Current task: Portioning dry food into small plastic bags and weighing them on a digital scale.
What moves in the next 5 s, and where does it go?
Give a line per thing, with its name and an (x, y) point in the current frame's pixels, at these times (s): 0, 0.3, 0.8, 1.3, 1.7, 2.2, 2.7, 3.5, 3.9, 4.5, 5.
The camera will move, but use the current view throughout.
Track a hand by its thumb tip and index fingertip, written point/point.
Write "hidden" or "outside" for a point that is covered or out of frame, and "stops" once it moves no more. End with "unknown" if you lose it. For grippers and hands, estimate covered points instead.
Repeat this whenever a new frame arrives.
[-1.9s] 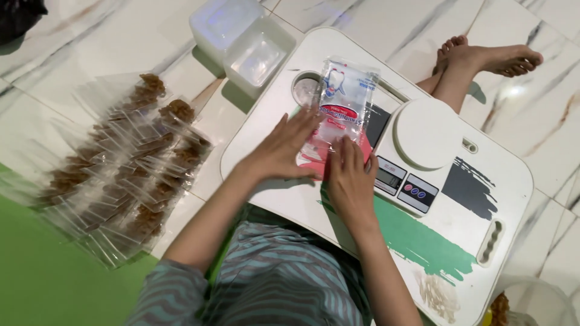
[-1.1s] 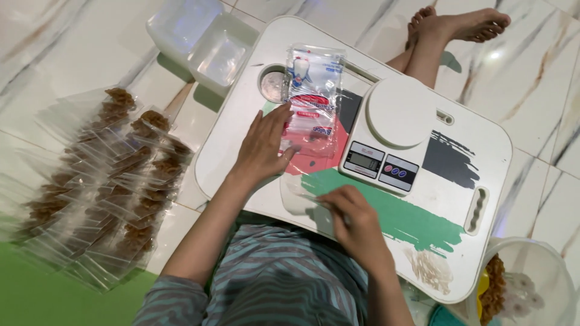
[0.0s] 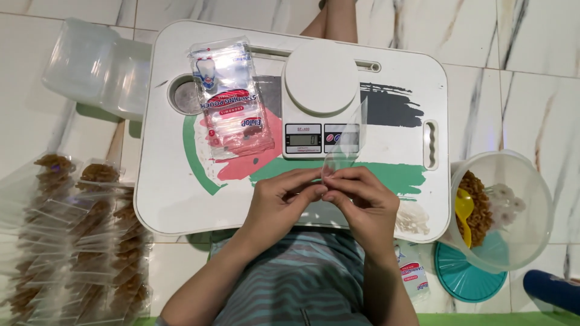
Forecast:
clear zip pouch: (344, 145) (347, 145) (345, 144) (316, 147) (295, 159) (306, 170) (312, 174) (328, 177) (328, 177) (335, 179) (336, 179)
left hand: (322, 188)/(326, 169) (323, 189)/(329, 171) (323, 192)/(331, 173) (320, 180)/(318, 178) (319, 190)/(320, 191) (322, 178)/(312, 198) (340, 197)/(324, 203) (293, 140)/(285, 133) (292, 141)/(289, 139) (281, 158)/(288, 156) (290, 169)/(294, 159)
right hand: (323, 191)/(329, 178) (325, 193)/(331, 179) (320, 194)/(330, 179) (325, 177)/(322, 170) (326, 190)/(324, 187) (344, 174)/(341, 173) (323, 177)/(320, 156) (340, 199)/(343, 172) (336, 201)/(339, 175) (349, 199)/(351, 176) (347, 200)/(348, 177)

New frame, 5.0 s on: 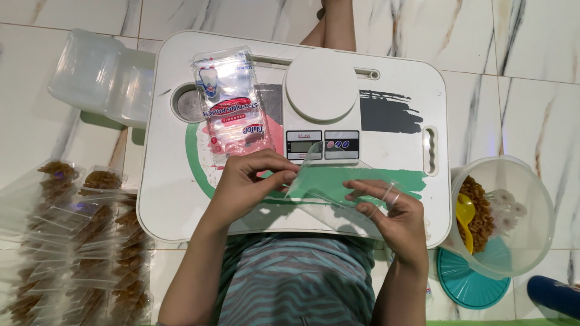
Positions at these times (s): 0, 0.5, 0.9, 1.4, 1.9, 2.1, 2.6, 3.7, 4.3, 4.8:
clear zip pouch: (339, 186) (339, 185) (339, 185) (334, 183) (326, 185) (325, 181) (324, 179) (323, 180) (323, 185) (324, 185)
left hand: (293, 176)/(297, 167) (297, 178)/(301, 170) (303, 182)/(304, 174) (288, 171)/(282, 153) (281, 163)/(287, 158) (283, 157)/(282, 157) (281, 163)/(282, 163) (280, 167)/(282, 162) stops
right hand: (350, 206)/(350, 183) (348, 207)/(350, 184) (348, 208)/(349, 183) (356, 215)/(355, 187) (348, 225)/(347, 183) (338, 220)/(344, 183) (353, 193)/(344, 179) (332, 198)/(346, 178) (336, 196)/(326, 187) (325, 203)/(335, 175)

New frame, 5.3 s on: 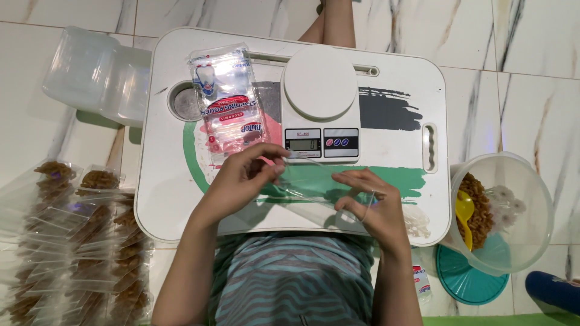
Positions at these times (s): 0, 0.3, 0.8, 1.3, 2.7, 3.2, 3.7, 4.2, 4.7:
clear zip pouch: (324, 188) (324, 189) (325, 184) (316, 162) (322, 169) (280, 163) (290, 176) (282, 178) (279, 183)
yellow plastic scoop: (464, 211) (464, 211) (464, 211) (464, 211) (464, 211) (464, 211) (464, 211) (478, 214) (460, 209)
left hand: (281, 166)/(288, 155) (281, 165)/(287, 163) (277, 165)/(280, 158) (265, 159)/(267, 155) (320, 198)/(343, 148) (311, 191)/(305, 144) (303, 199)/(289, 149) (291, 200)/(282, 150) (287, 206)/(280, 154)
right hand: (327, 204)/(335, 176) (327, 210)/(334, 178) (333, 200)/(341, 171) (319, 185)/(328, 151) (314, 177)/(319, 174) (408, 179)/(400, 169) (491, 221)/(489, 244) (473, 231)/(468, 231) (466, 226)/(472, 230)

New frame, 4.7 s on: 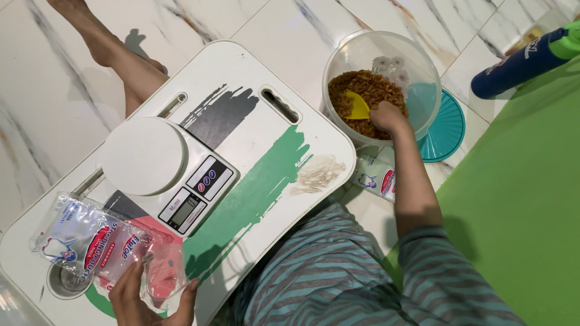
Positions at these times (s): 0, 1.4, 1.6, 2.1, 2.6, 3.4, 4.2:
clear zip pouch: (166, 274) (217, 217) (214, 221) (195, 238) (186, 251) (216, 218) (104, 154)
yellow plastic scoop: (359, 108) (189, 208) (218, 169) (376, 93) (369, 93) (156, 234) (324, 111)
left hand: (198, 278)/(137, 261) (227, 222)/(169, 214) (225, 223)/(170, 218) (224, 242)/(151, 233) (216, 248)/(153, 235) (226, 227)/(163, 220) (125, 152)/(26, 149)
right hand: (376, 115)/(380, 115) (238, 193)/(241, 185) (261, 147)/(276, 145) (393, 97)/(395, 97) (399, 102)/(399, 106) (237, 194)/(239, 190) (385, 97)/(390, 104)

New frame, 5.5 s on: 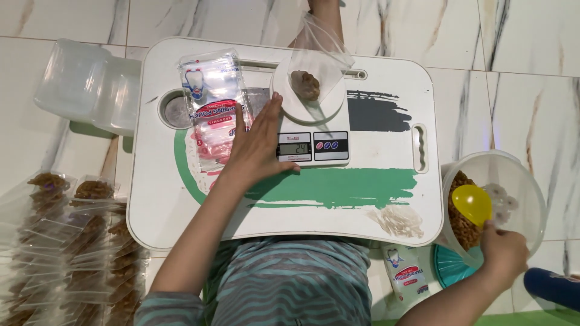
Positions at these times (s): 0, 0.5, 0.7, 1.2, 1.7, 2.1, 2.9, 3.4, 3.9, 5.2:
clear zip pouch: (314, 69) (314, 69) (314, 69) (322, 84) (324, 193) (323, 212) (327, 204) (328, 212) (278, 217) (86, 212)
yellow plastic scoop: (474, 206) (465, 209) (457, 213) stops
left hand: (299, 173)/(278, 98) (297, 169)/(278, 87) (315, 125)/(281, 32) (334, 58)/(332, 56) (318, 182)/(321, 181) (320, 211)/(323, 202) (320, 199)/(320, 196) (309, 210)/(321, 202) (262, 218)/(268, 212) (103, 198)/(115, 189)
right hand: (490, 222)/(487, 238) (474, 224)/(479, 234) (465, 224)/(476, 220) (474, 197)/(477, 191) (337, 189)/(340, 185) (334, 202)/(327, 210) (334, 198)/(329, 198) (349, 200)/(340, 202) (318, 218)/(316, 205) (356, 185)/(356, 178)

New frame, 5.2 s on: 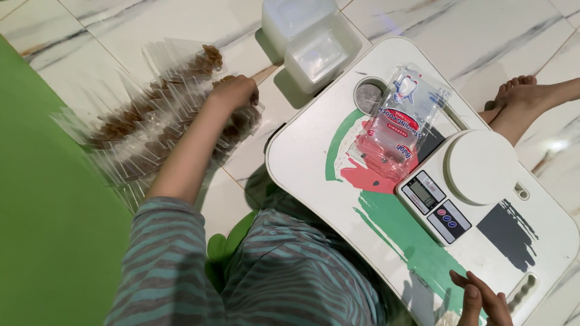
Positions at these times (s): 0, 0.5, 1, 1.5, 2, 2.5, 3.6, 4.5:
clear zip pouch: hidden hidden hidden hidden hidden (385, 159) (480, 227) (470, 227)
printed pack of plastic pouches: (400, 122) (400, 122) (402, 124) (404, 122) (404, 123) (407, 124) (442, 133) (442, 133)
left hand: (241, 103)/(252, 104) (246, 100)/(267, 93) (369, 171)/(392, 127) (374, 161)/(390, 130) (370, 162)/(385, 134) (374, 164)/(386, 137) (465, 226)/(477, 213) (479, 250)/(465, 243)
right hand: (471, 283)/(466, 275) (478, 290)/(476, 279) (401, 235)/(400, 228) (380, 165)/(392, 142) (384, 159)/(384, 154) (386, 163)/(384, 164) (494, 239)/(501, 236) (484, 248)/(486, 240)

